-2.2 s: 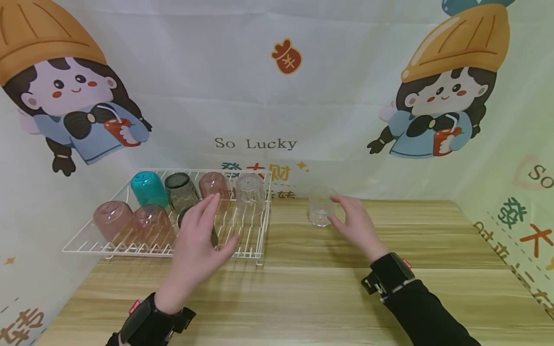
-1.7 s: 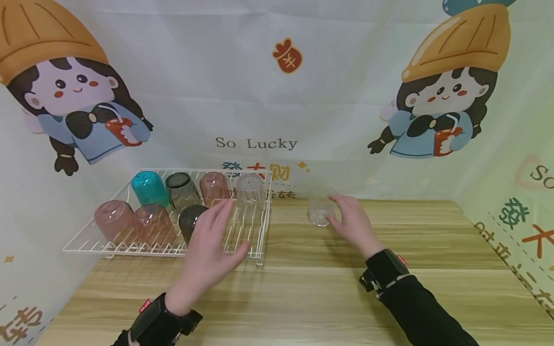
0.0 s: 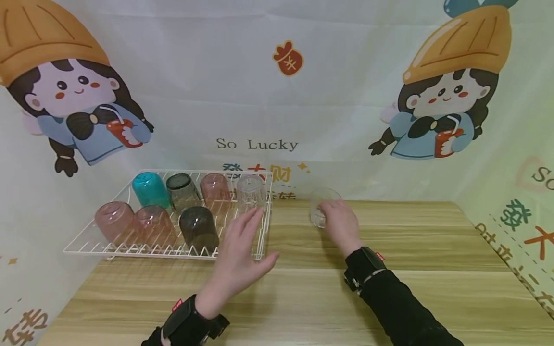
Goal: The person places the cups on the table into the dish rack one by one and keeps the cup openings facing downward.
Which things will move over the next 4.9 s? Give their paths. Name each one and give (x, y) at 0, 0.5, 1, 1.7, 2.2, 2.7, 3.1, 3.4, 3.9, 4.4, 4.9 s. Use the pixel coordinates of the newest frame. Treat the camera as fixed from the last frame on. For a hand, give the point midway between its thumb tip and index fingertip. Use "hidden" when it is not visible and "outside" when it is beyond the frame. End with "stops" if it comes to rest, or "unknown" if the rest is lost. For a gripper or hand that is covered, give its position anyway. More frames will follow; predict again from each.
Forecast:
clear plastic cup: (323, 209) (326, 211) (324, 216) (321, 216) (318, 218) (311, 221) (303, 224) (301, 225) (300, 225) (298, 225) (291, 222)
left hand: (265, 227) (270, 225) (274, 222) (277, 220) (278, 220) (280, 219) (283, 220) (284, 223) (287, 227) (284, 226) (275, 221)
right hand: (315, 208) (318, 210) (320, 212) (322, 216) (322, 220) (319, 222) (316, 223) stops

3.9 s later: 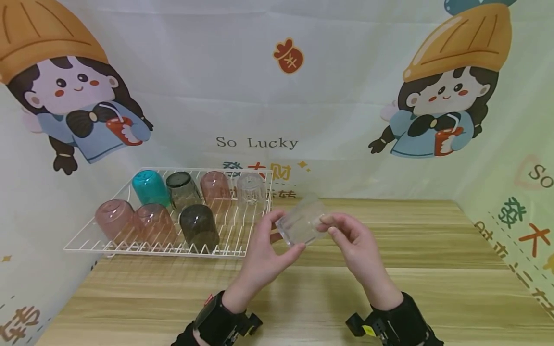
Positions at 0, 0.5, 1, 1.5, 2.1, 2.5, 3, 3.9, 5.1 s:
clear plastic cup: (300, 223) (299, 222) (292, 219) (285, 216) (275, 216) (263, 213) (255, 212) (241, 208) (243, 217)
left hand: (288, 224) (285, 224) (276, 219) (268, 214) (260, 213) (250, 210) (244, 208) (234, 201) (239, 209)
right hand: (315, 222) (313, 221) (312, 220) (313, 218) (322, 220) (329, 222) (332, 226) (337, 236) (346, 241)

